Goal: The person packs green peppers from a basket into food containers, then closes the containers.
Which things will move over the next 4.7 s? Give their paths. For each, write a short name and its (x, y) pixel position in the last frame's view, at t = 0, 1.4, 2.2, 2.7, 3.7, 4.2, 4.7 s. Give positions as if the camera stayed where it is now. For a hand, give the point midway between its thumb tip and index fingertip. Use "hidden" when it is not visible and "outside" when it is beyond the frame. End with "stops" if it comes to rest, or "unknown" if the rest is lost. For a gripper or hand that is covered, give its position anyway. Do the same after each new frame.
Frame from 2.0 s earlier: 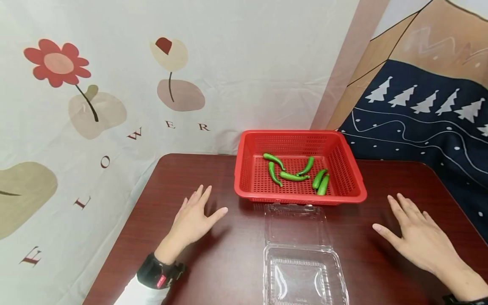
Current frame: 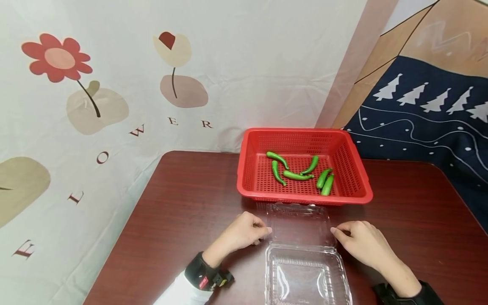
clear plastic clamshell container: (303, 254) (300, 258) (298, 259) (296, 261) (292, 258) (285, 253) (279, 251)
left hand: (272, 236) (267, 240) (265, 239) (264, 241) (259, 240) (250, 238) (245, 238)
right hand: (342, 238) (334, 237) (335, 239) (334, 245) (330, 240) (337, 224) (350, 178)

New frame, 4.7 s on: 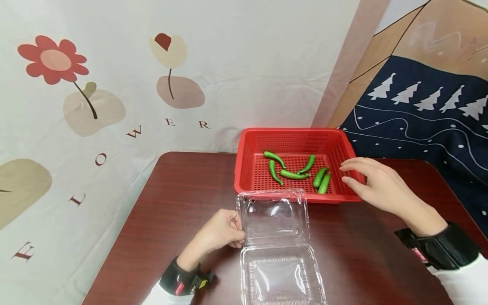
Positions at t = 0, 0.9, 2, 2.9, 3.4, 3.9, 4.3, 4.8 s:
clear plastic clamshell container: (277, 250) (273, 248) (272, 245) (271, 245) (271, 245) (267, 243) (264, 240) (263, 237)
pair of green peppers: (322, 180) (322, 180) (318, 183) (318, 164) (322, 162) (321, 175) (313, 193) (280, 229)
left hand: (243, 237) (240, 234) (239, 233) (238, 234) (239, 234) (235, 230) (234, 228) (232, 225)
right hand: (346, 176) (324, 178) (320, 183) (320, 168) (325, 166) (324, 178) (315, 197) (281, 235)

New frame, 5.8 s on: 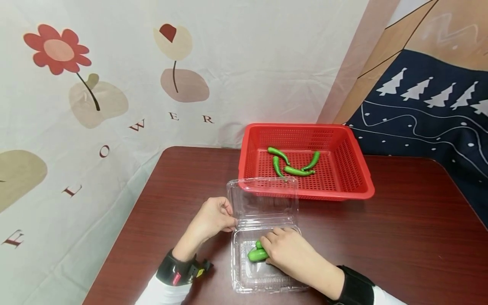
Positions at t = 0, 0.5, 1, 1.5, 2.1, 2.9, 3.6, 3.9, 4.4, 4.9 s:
green pepper: (299, 172) (299, 172) (299, 172) (299, 172) (299, 172) (299, 172) (292, 169) (291, 168) (297, 149) (296, 141)
right hand: (267, 256) (268, 256) (270, 255) (284, 210) (296, 148) (293, 162) (296, 172) (295, 168) (302, 155) (299, 148)

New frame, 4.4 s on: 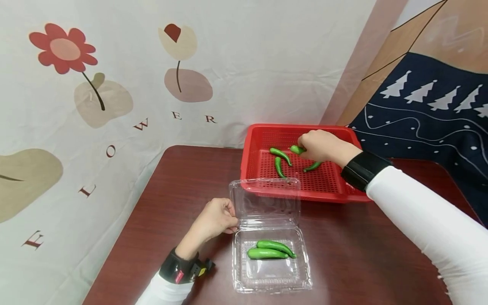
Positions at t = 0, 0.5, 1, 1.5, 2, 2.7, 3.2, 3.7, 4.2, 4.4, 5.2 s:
green pepper: (300, 151) (299, 143) (299, 156) (284, 197) (271, 234) (263, 260) (261, 262) (261, 261) (269, 261) stops
right hand: (304, 157) (301, 150) (301, 162) (284, 204) (271, 242) (269, 268) (269, 270) (270, 271) (268, 261) (269, 246) (289, 156)

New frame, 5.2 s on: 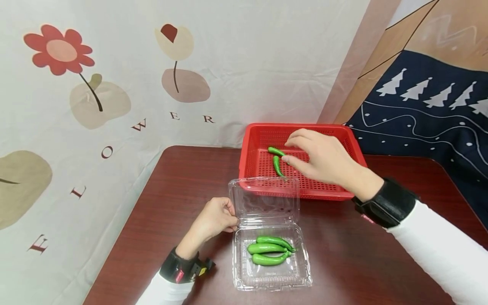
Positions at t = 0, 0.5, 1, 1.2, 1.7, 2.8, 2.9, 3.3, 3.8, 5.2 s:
green pepper: (314, 162) (314, 162) (314, 162) (314, 162) (312, 163) (317, 146) (315, 144) (315, 137) (319, 139) (288, 203)
right hand: (287, 154) (299, 129) (303, 134) (306, 146) (315, 159) (320, 150) (318, 147) (319, 140) (322, 142) (289, 208)

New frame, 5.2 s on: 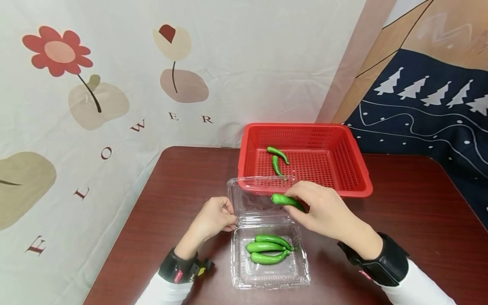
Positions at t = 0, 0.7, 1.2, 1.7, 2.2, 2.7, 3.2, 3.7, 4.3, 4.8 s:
green pepper: (287, 202) (266, 251) (263, 266) (263, 270) (263, 274) (272, 270) stops
right hand: (288, 206) (270, 258) (270, 274) (273, 277) (271, 273) (267, 242) (270, 188) (275, 137) (271, 145) (279, 162)

